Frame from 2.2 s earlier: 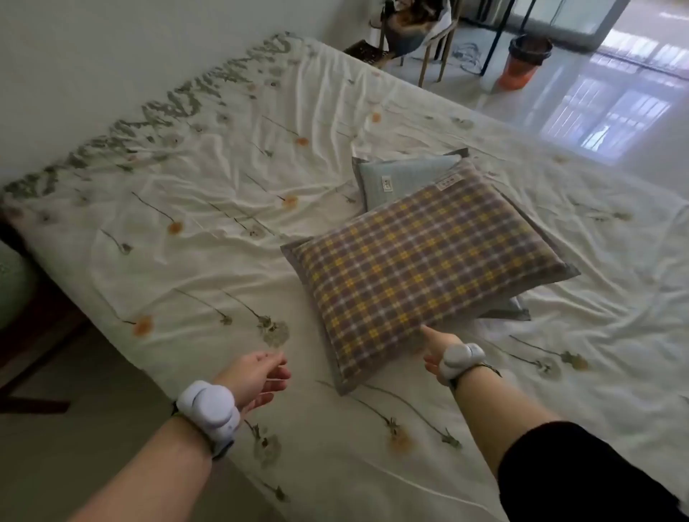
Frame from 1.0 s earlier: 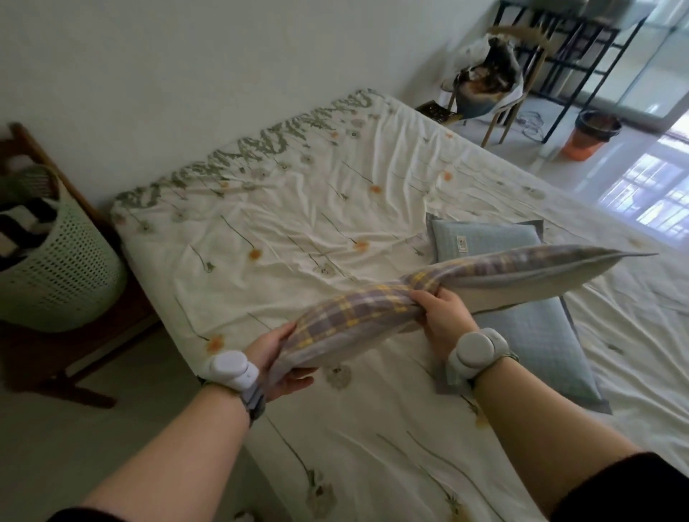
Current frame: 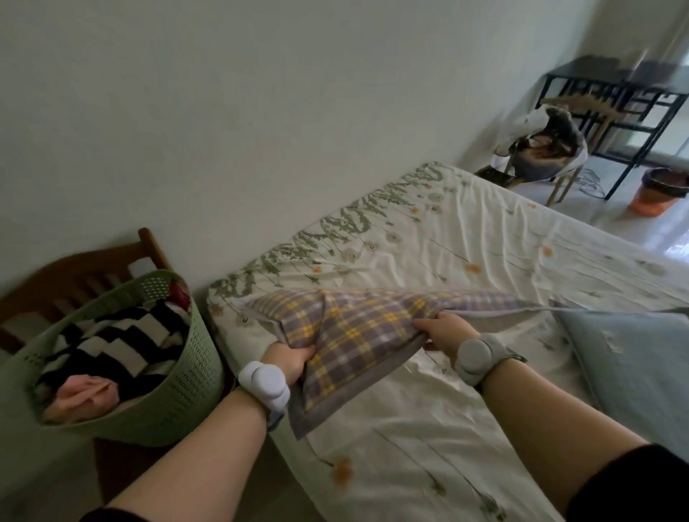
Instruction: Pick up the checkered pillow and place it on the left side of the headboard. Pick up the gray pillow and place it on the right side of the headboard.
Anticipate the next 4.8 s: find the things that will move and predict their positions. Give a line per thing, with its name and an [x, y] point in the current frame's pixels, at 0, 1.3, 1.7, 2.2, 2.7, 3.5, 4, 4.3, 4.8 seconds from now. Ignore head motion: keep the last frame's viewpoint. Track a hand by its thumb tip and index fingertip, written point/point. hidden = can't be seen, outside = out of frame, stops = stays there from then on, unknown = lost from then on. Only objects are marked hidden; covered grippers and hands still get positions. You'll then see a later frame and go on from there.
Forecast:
yellow and brown checkered pillow: [375, 317] [298, 243] [302, 259] [390, 252] stops
gray grid-patterned pillow: [641, 371] [641, 371] [641, 371] [641, 371] [641, 371] [641, 371] [641, 371] [641, 371] [683, 431]
left hand: [320, 339]/[297, 352] [266, 267]/[263, 278] [276, 291]/[256, 280] [286, 276]/[284, 279] [375, 313]/[375, 312] outside outside outside outside/[673, 477]
right hand: [411, 321]/[416, 328] [314, 248]/[322, 255] [311, 272]/[320, 266] [329, 267]/[335, 267] [436, 321]/[442, 319] outside outside outside outside

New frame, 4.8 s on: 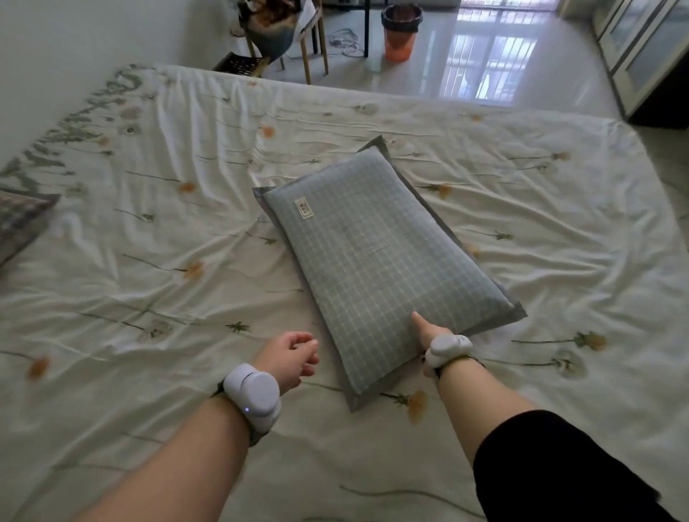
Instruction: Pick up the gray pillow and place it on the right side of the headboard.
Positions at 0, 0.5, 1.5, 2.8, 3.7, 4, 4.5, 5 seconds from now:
gray grid-patterned pillow: [382, 264] [371, 240] hidden hidden outside outside outside outside
left hand: [316, 341]/[315, 338] [286, 321]/[296, 336] unknown
right hand: [411, 312]/[421, 335] [382, 279]/[386, 295] unknown

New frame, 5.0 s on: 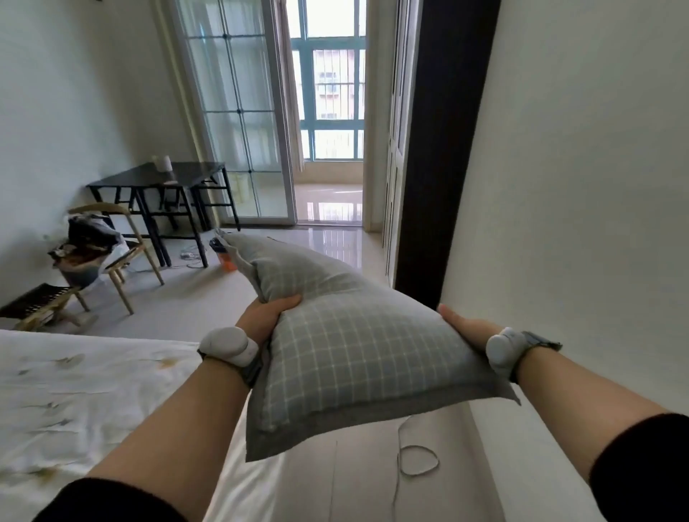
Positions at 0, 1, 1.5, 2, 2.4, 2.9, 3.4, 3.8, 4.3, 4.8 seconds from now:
gray grid-patterned pillow: [339, 323] [286, 203] [235, 193] [193, 191] [163, 185] [92, 197] [20, 208] outside outside outside
left hand: [302, 295]/[293, 290] [258, 196]/[249, 199] [210, 194]/[199, 201] [172, 194]/[163, 202] [144, 185]/[135, 194] [72, 201]/[62, 213] outside outside outside outside
right hand: [435, 306]/[443, 333] [322, 186]/[328, 196] [262, 170]/[269, 182] [218, 172]/[225, 180] [177, 164]/[185, 171] [105, 176]/[116, 181] [31, 185]/[46, 190] outside outside outside

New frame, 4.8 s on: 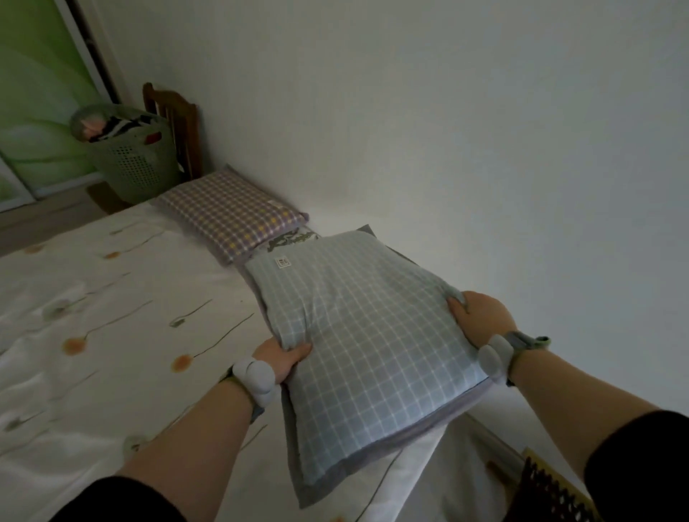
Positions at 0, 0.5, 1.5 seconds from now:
gray grid-patterned pillow: [366, 334] [360, 288] [351, 295]
left hand: [310, 344]/[300, 339] [332, 318]/[327, 318] [363, 319]/[335, 308]
right hand: [448, 293]/[457, 317] [417, 259]/[426, 279] [394, 305]/[411, 294]

